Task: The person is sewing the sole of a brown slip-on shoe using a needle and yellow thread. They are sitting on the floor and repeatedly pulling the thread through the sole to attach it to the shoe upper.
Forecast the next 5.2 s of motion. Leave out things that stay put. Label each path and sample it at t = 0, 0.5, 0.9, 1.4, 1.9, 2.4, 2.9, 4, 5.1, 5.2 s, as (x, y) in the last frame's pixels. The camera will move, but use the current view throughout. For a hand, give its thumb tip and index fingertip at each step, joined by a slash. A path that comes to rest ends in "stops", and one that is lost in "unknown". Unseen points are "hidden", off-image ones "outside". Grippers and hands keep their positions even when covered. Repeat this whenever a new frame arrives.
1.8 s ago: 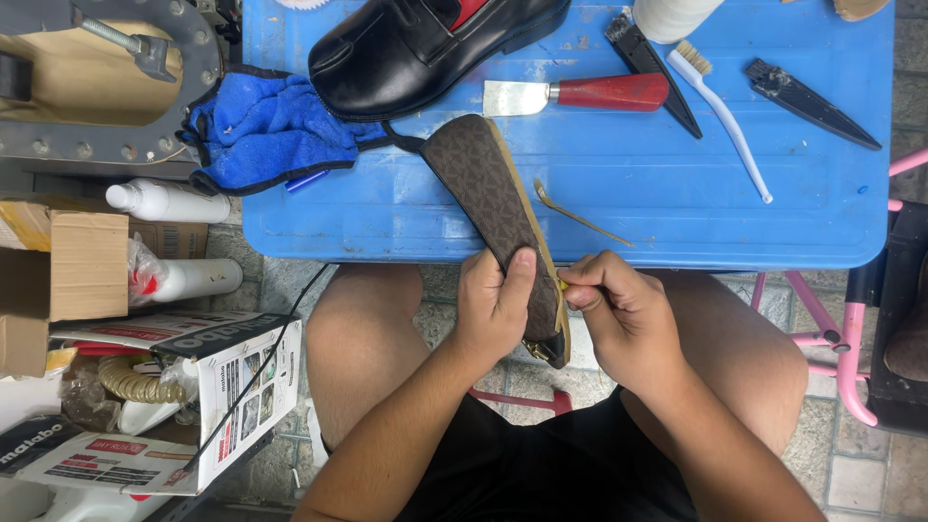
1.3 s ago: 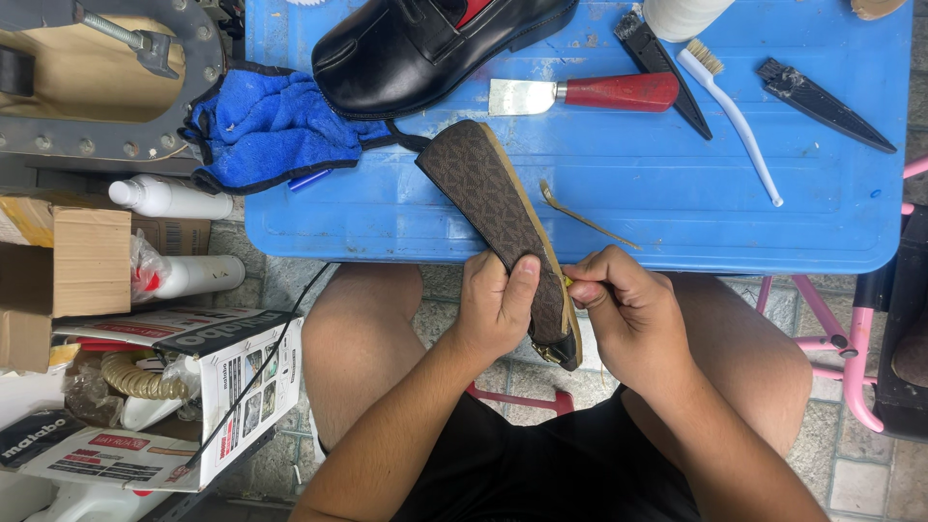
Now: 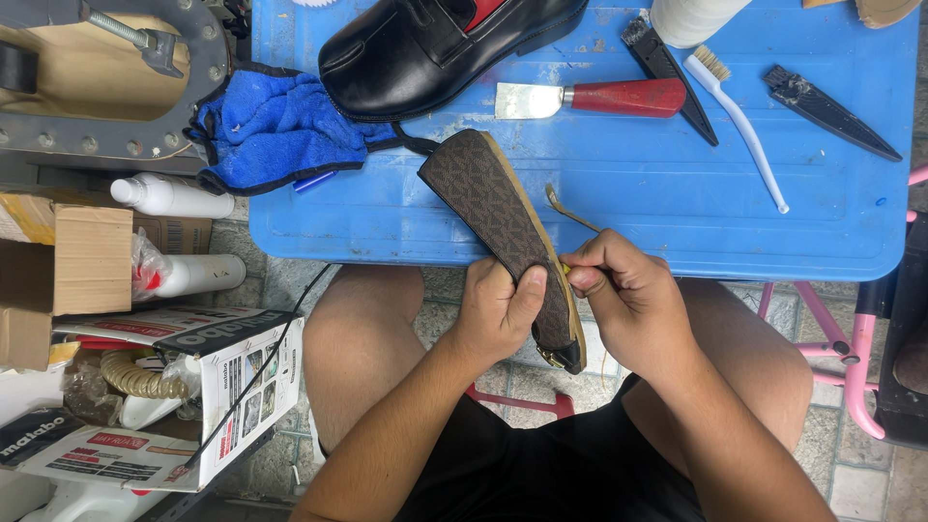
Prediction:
brown patterned slip-on shoe: (506, 244) (507, 245) (507, 248) (555, 278) (529, 251) (524, 235) (571, 191) (670, 175) (539, 214) (535, 218)
small yellow-handled metal tool: (568, 270) (565, 261) (560, 255) (569, 215) (585, 250) (675, 222) (706, 162) (751, 203) (599, 248) (591, 253)
left hand: (544, 270)/(543, 283) (544, 271)/(545, 285) (545, 274)/(544, 284) (589, 325)/(583, 322) (543, 301)/(563, 293) (512, 211)/(504, 207) (522, 162)/(534, 151) (597, 293)/(614, 166) (548, 212)/(563, 207) (549, 215)/(564, 218)
right hand: (569, 266)/(566, 268) (568, 258)/(564, 261) (564, 251)/(563, 256) (576, 219)/(577, 226) (592, 255)/(584, 238) (674, 230)/(682, 231) (671, 180)/(654, 181) (715, 203)/(722, 213) (600, 263)/(612, 245) (594, 267)/(606, 251)

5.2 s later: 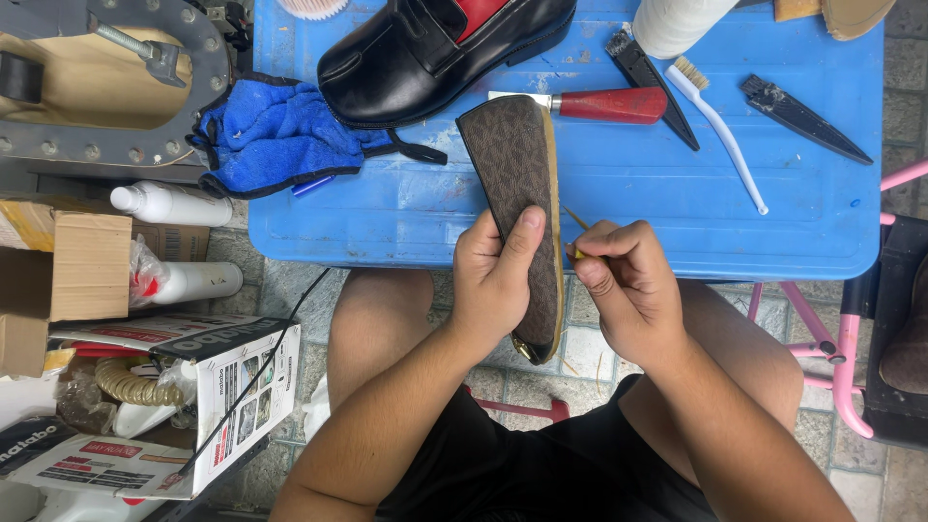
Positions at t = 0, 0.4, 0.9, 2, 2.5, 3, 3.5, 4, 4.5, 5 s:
brown patterned slip-on shoe: (522, 220) (526, 228) (528, 230) (539, 253) (528, 238) (520, 235) stops
small yellow-handled metal tool: (576, 254) (570, 261) (570, 261) (591, 234) (580, 242) (562, 258) (558, 265) (557, 256) (556, 250) (556, 240)
left hand: (535, 218)/(549, 221) (543, 236)/(550, 240) (546, 237)/(551, 237) (540, 225)/(549, 223) (534, 212)/(533, 196) (525, 230)/(517, 227) (519, 236)/(511, 231) (518, 240)/(510, 243) (521, 240)/(509, 248) (525, 243)/(513, 250)
right hand: (579, 267)/(589, 252) (574, 267)/(581, 260) (574, 259)/(579, 258) (592, 242)/(602, 235) (584, 249)/(588, 238) (568, 262)/(573, 257) (564, 263)/(570, 263) (559, 250)/(570, 253) (559, 241)/(567, 247) (561, 234)/(566, 237)

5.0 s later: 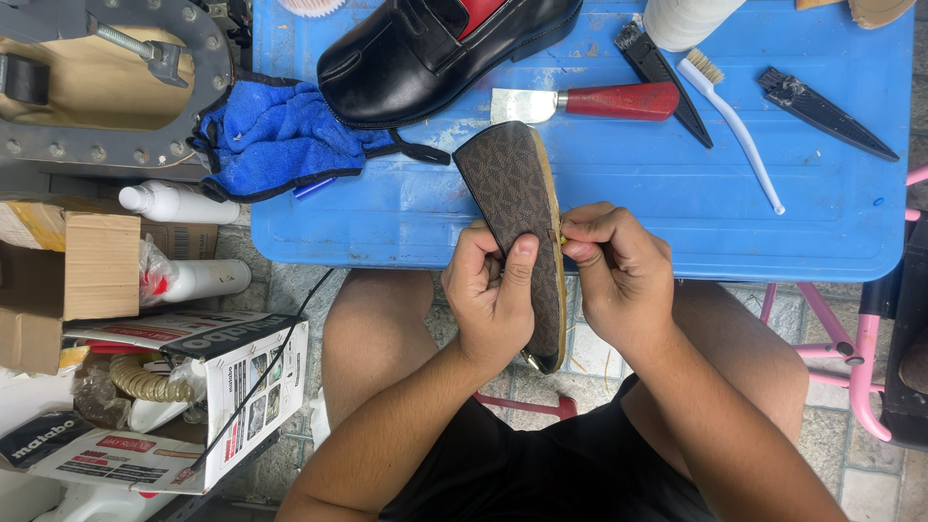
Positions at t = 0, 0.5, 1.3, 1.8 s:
small yellow-handled metal tool: (563, 239) (563, 233) (564, 211) (559, 234)
left hand: (531, 243)/(519, 250) (532, 241)/(517, 249) (534, 244)/(517, 253) (509, 197)/(520, 175)
right hand: (568, 233)/(573, 236) (565, 226)/(572, 229) (569, 207)/(576, 211) (564, 232)/(572, 229)

